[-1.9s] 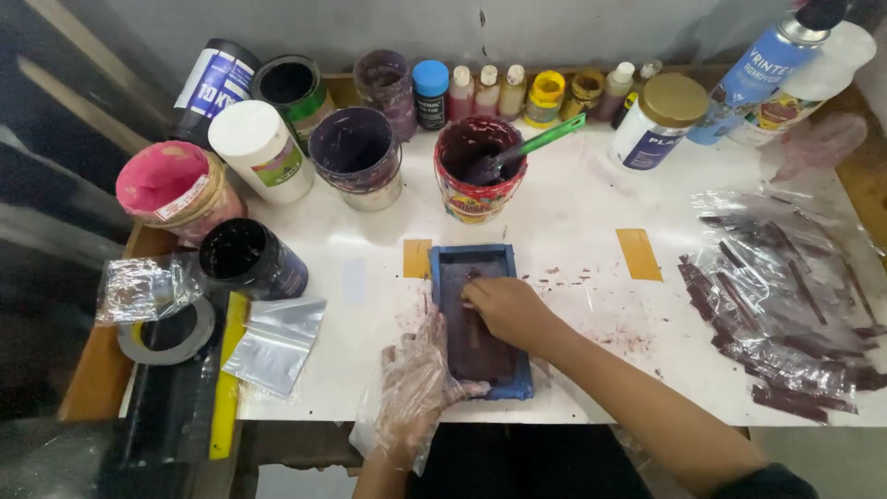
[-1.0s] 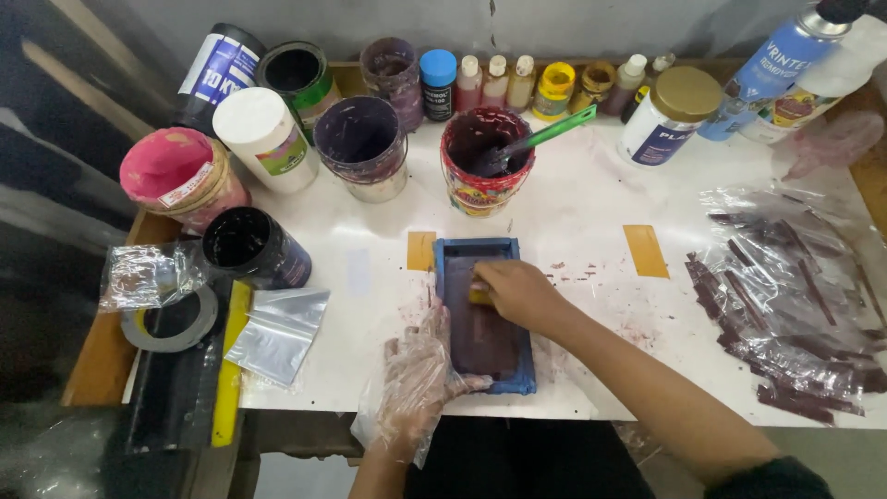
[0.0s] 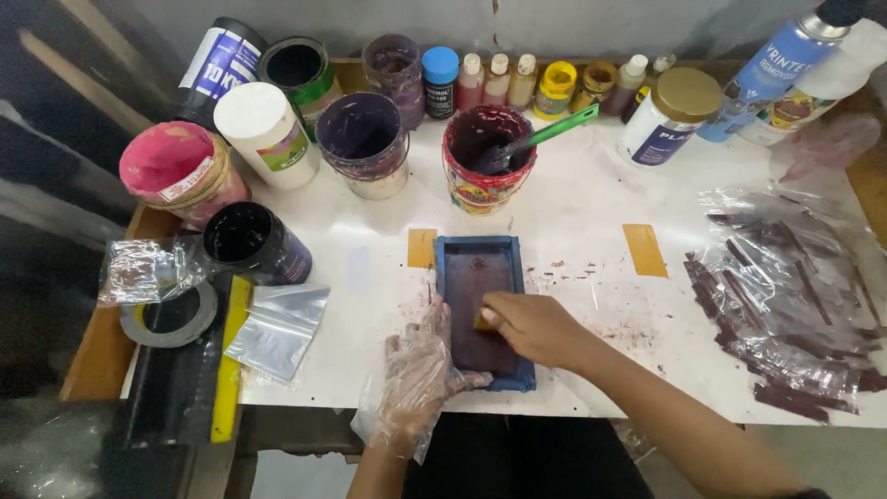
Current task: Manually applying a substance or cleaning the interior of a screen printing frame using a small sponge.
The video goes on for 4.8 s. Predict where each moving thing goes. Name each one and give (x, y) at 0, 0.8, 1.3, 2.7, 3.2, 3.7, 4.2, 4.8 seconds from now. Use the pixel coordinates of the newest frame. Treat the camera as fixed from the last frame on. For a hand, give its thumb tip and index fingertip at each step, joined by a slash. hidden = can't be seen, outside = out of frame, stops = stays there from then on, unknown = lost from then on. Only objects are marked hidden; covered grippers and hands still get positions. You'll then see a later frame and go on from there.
small yellow sponge: (486, 319) (491, 316) (477, 276) (487, 324) (477, 256) (491, 293) (491, 333) (483, 337)
right hand: (485, 314)/(496, 325) (494, 321)/(486, 315) (488, 281)/(481, 282) (493, 327)/(491, 332) (477, 262)/(479, 268) (498, 293)/(486, 284) (498, 335)/(492, 337) (495, 351)/(477, 336)

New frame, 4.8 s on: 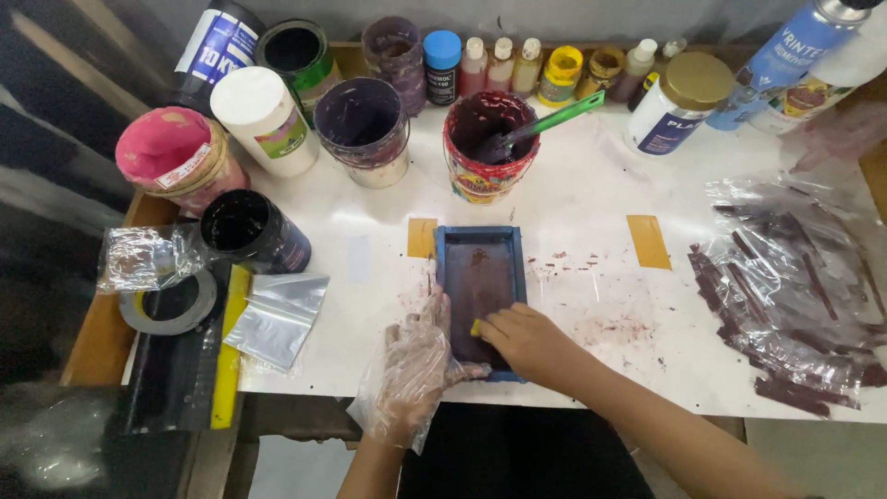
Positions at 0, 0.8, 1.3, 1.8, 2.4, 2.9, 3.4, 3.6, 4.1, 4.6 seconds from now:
small yellow sponge: (482, 328) (482, 316) (480, 269) (480, 330) (480, 337) (485, 278) (482, 281) (480, 285) (475, 280) (481, 319)
right hand: (494, 342)/(476, 327) (490, 335)/(477, 322) (493, 273)/(483, 269) (490, 333)/(477, 326) (494, 341)/(479, 335) (502, 285)/(486, 283) (501, 285)/(481, 285) (493, 288)/(480, 289) (494, 282)/(476, 270) (485, 321)/(483, 320)

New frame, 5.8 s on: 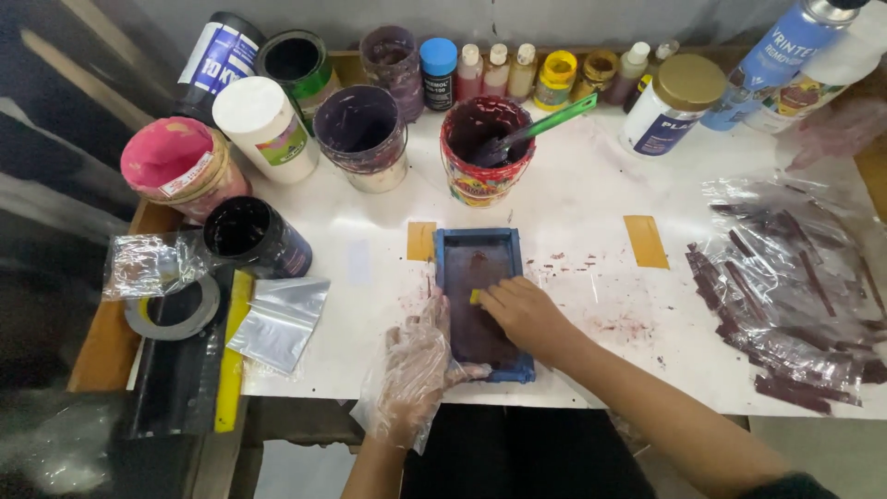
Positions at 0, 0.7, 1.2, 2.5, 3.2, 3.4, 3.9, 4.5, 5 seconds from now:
small yellow sponge: (480, 297) (476, 336) (476, 298) (475, 327) (473, 357) (476, 305) (491, 359) (501, 373) (501, 373)
left hand: (488, 371)/(442, 300) (487, 371)/(444, 299) (488, 377)/(441, 300) (488, 372)/(440, 300) (482, 372)/(441, 302) (489, 371)/(441, 300) (484, 374)/(438, 304) (453, 373)/(414, 329) (458, 431)/(477, 386)
right hand: (491, 306)/(479, 299) (490, 342)/(475, 336) (493, 298)/(478, 292) (476, 335)/(474, 332) (491, 356)/(474, 352) (496, 308)/(477, 302) (510, 362)/(492, 355) (505, 396)/(506, 367) (547, 342)/(550, 309)

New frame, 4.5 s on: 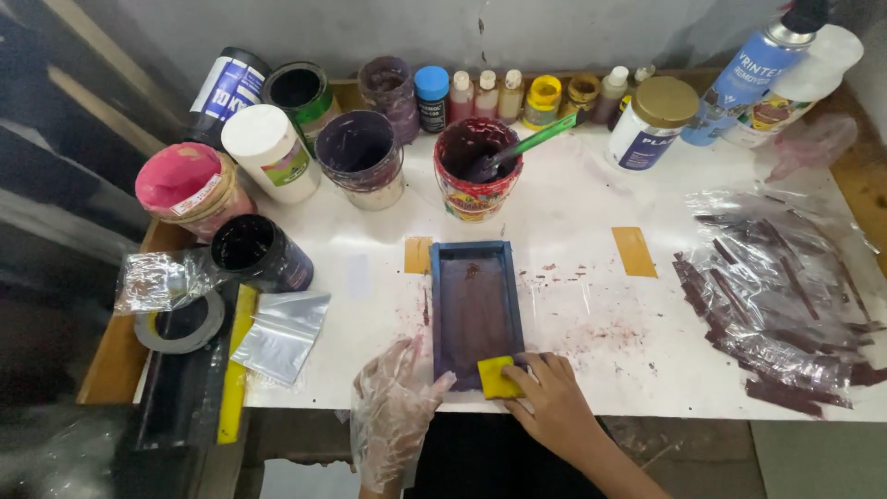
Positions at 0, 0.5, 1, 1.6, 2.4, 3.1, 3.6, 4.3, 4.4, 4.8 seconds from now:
blue screen printing frame: (475, 316) (476, 318) (475, 315) (460, 311) (344, 336) (355, 335) (393, 312) (508, 300) (509, 304) (526, 308)
small yellow sponge: (499, 377) (499, 377) (499, 377) (478, 385) (384, 406) (394, 405) (432, 382) (536, 366) (536, 369) (554, 371)
clear plastic sheet with printed stripes: (541, 312) (541, 312) (538, 307) (526, 305) (508, 315) (497, 316) (501, 314) (465, 316) stops
left hand: (452, 376)/(414, 335) (458, 434)/(476, 390) (457, 412)/(471, 379) (447, 407)/(449, 385) (360, 453)/(361, 413) (370, 454)/(369, 412) (406, 421)/(402, 390) (491, 385)/(503, 366) (495, 394)/(502, 378) (512, 391)/(526, 374)
right hand: (504, 400)/(504, 371) (543, 346)/(545, 314) (538, 353)/(528, 313) (537, 348)/(524, 310) (486, 386)/(473, 350) (487, 380)/(480, 344) (514, 376)/(507, 342) (579, 349)/(579, 321) stops

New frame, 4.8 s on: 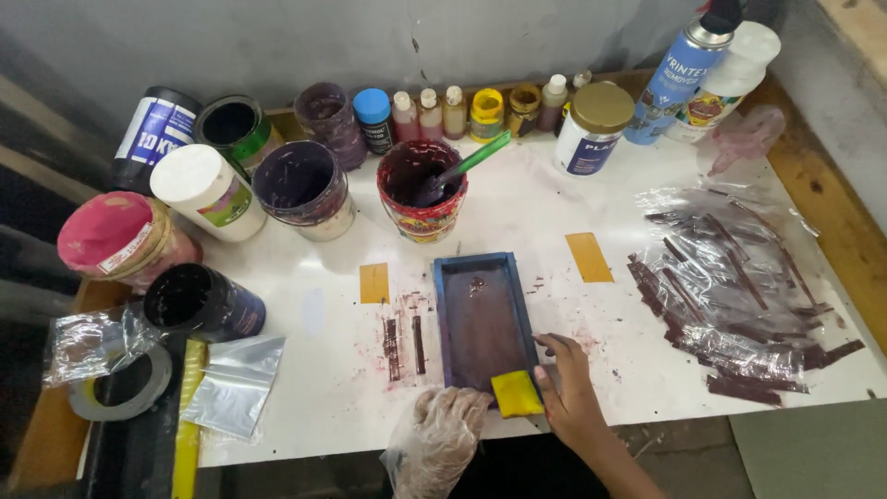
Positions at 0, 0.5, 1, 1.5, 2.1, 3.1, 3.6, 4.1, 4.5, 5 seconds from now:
blue screen printing frame: (485, 328) (486, 331) (484, 333) (483, 340) (483, 341) (484, 342) (485, 346) (487, 353) (487, 356) (578, 297)
small yellow sponge: (516, 394) (516, 397) (516, 400) (516, 407) (516, 410) (518, 409) (520, 414) (523, 423) (523, 424) (599, 383)
left hand: (475, 419)/(489, 399) (475, 427)/(488, 403) (471, 434)/(484, 410) (452, 379)/(427, 348) (454, 390)/(436, 345) (454, 364)/(443, 321) (456, 378)/(443, 329) (455, 375)/(445, 329) (457, 377)/(445, 332) (482, 396)/(477, 357)
right hand: (539, 368)/(537, 338) (537, 367)/(531, 338) (520, 358)/(532, 317) (517, 372)/(529, 325) (514, 370)/(529, 325) (516, 373)/(531, 331) (521, 377)/(533, 332) (524, 388)/(534, 342) (528, 391)/(535, 347) (612, 339)/(629, 299)

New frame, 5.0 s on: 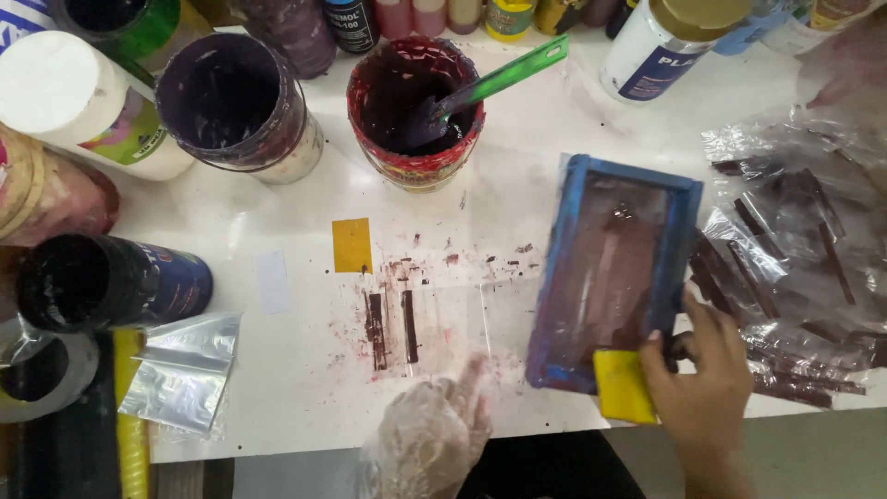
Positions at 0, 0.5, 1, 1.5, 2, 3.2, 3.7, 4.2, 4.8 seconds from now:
blue screen printing frame: (614, 280) (564, 299) (491, 326) (486, 333) (489, 338) (488, 329) (487, 326) (487, 326) (484, 341)
small yellow sponge: (625, 385) (587, 397) (526, 409) (526, 418) (528, 424) (526, 410) (524, 406) (523, 406) (524, 427)
left hand: (484, 404)/(479, 348) (498, 416)/(482, 361) (471, 434)/(427, 366) (472, 441)/(427, 379) (472, 447)/(430, 383) (474, 439)/(431, 373) (481, 435)/(429, 382) (470, 406)/(437, 349) (454, 415)/(442, 365)
right hand: (652, 340)/(684, 292) (608, 351)/(632, 293) (537, 360)/(549, 309) (537, 368)/(546, 317) (542, 373)/(547, 327) (537, 360)/(546, 315) (533, 359)/(546, 310) (535, 361)/(545, 310) (536, 378)/(544, 329)

